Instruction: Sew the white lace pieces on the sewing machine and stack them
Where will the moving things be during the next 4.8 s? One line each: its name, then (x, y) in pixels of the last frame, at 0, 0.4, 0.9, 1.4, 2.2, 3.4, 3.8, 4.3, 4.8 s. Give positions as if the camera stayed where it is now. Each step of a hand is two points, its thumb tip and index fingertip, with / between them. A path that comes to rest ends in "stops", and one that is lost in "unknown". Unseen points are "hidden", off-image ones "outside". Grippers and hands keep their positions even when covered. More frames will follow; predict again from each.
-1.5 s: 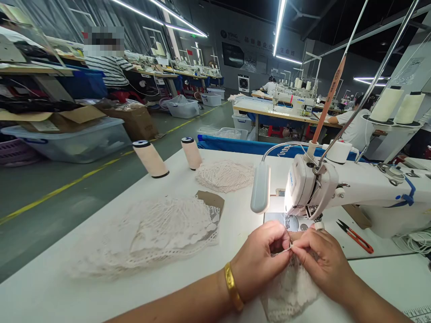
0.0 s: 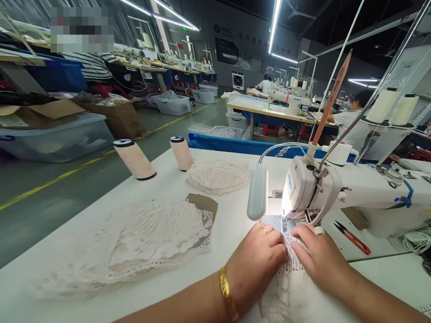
white lace piece: (288, 284) (287, 280) (285, 273) (284, 270) (290, 235) (289, 245) (289, 235) stops
left hand: (287, 247)/(282, 260) (285, 248)/(284, 254) (282, 248)/(284, 250) (282, 251)/(284, 247) unknown
right hand: (295, 242)/(289, 241) (297, 245)/(289, 253) (299, 238)/(287, 240) (299, 238)/(288, 239) (303, 235)/(296, 240) (293, 268)/(305, 279) (293, 252)/(301, 265) (294, 243)/(290, 241) (298, 258)/(291, 270)

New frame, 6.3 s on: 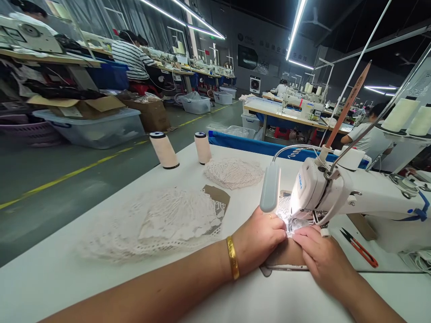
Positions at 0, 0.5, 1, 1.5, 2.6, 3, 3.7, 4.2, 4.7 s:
white lace piece: (291, 221) (289, 217) (286, 221) (292, 264) (291, 233) (291, 228) (288, 215) (285, 220) (271, 254)
left hand: (283, 234)/(283, 244) (283, 229)/(282, 238) (285, 239)/(271, 236) (281, 248)/(283, 252) (282, 264)/(285, 277) (278, 254)/(282, 264) (283, 230)/(283, 237) (277, 239)/(280, 221) (264, 231)/(263, 220)
right hand: (308, 246)/(291, 242) (308, 242)/(291, 234) (307, 244)/(291, 235) (310, 250)/(299, 260) (305, 263)/(291, 269) (306, 254)/(291, 258) (308, 243)/(292, 227) (306, 245)/(288, 238) (274, 307)/(260, 296)

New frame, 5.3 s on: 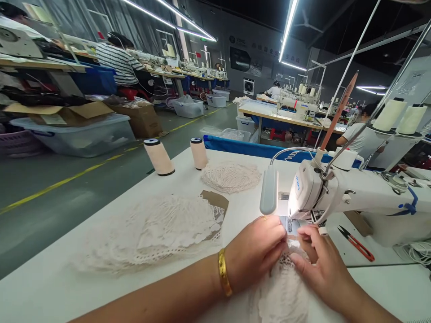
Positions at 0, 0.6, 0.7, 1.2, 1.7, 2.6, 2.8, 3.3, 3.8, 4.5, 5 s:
white lace piece: (284, 287) (290, 287) (290, 287) (287, 287) outside (294, 275) (295, 267) (296, 255) (297, 244) (299, 230) (300, 230)
left hand: (282, 239)/(280, 250) (284, 241)/(295, 243) (284, 241)/(295, 244) (285, 238)/(289, 248) (309, 307)/(305, 310) (289, 249)/(285, 261) (288, 248)/(288, 255) (289, 244)/(289, 246) (288, 240)/(288, 245) (288, 240)/(289, 239) (290, 237)/(289, 239)
right hand: (296, 254)/(296, 244) (298, 248)/(294, 256) (299, 247)/(294, 255) (299, 250)/(292, 244) (320, 300)/(323, 310) (303, 251)/(292, 253) (301, 247)/(289, 250) (303, 240)/(291, 238) (297, 251)/(289, 242) (302, 234)/(299, 242) (302, 233)/(300, 239)

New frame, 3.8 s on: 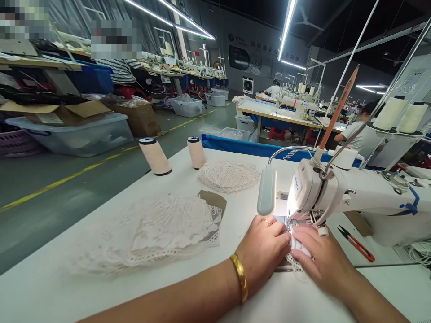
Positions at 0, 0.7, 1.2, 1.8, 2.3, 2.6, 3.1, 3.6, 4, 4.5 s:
white lace piece: (296, 245) (298, 230) (299, 230) (297, 235) (297, 232) (297, 232) (296, 229) (288, 224) (281, 231) (283, 236)
left hand: (287, 241)/(287, 246) (287, 240)/(288, 240) (289, 237)/(288, 239) (287, 247)/(289, 258) (285, 247)/(290, 253) (282, 252)/(290, 255) (285, 240)/(287, 246) (280, 220)/(286, 218) (277, 250)/(266, 253) (285, 248)/(282, 260)
right hand: (296, 252)/(288, 242) (301, 235)/(299, 243) (301, 233)/(299, 240) (292, 264)/(296, 269) (295, 258)/(296, 264) (296, 255)/(296, 264) (297, 248)/(293, 251) (298, 244)/(289, 232) (299, 248)/(288, 241) (300, 249)/(290, 252)

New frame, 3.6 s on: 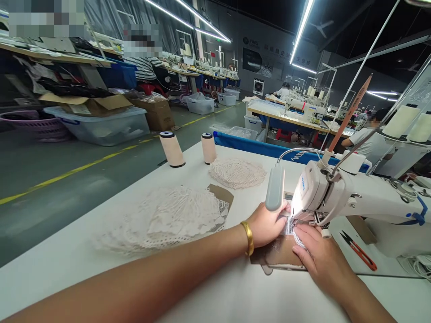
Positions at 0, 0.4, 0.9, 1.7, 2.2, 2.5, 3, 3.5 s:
white lace piece: (291, 224) (283, 230) (285, 235) (286, 230) (286, 218) (289, 216) (289, 210) (248, 174)
left hand: (283, 220)/(289, 218) (279, 248)/(268, 250) (286, 247)/(283, 258) (287, 252)/(287, 263) (286, 235)/(285, 244) (285, 231)/(282, 237) (290, 199)/(288, 196) (245, 145)/(244, 146)
right hand: (299, 245)/(291, 232) (301, 248)/(290, 240) (302, 250)/(291, 252) (303, 252)/(289, 251) (301, 243)/(291, 232) stops

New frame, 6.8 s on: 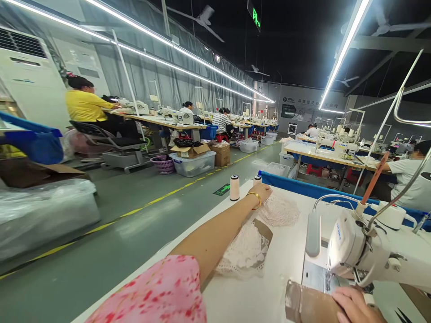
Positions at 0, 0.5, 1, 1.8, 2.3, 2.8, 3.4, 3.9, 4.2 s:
white lace piece: (244, 249) (244, 249) (241, 267) (246, 305) outside outside outside outside outside

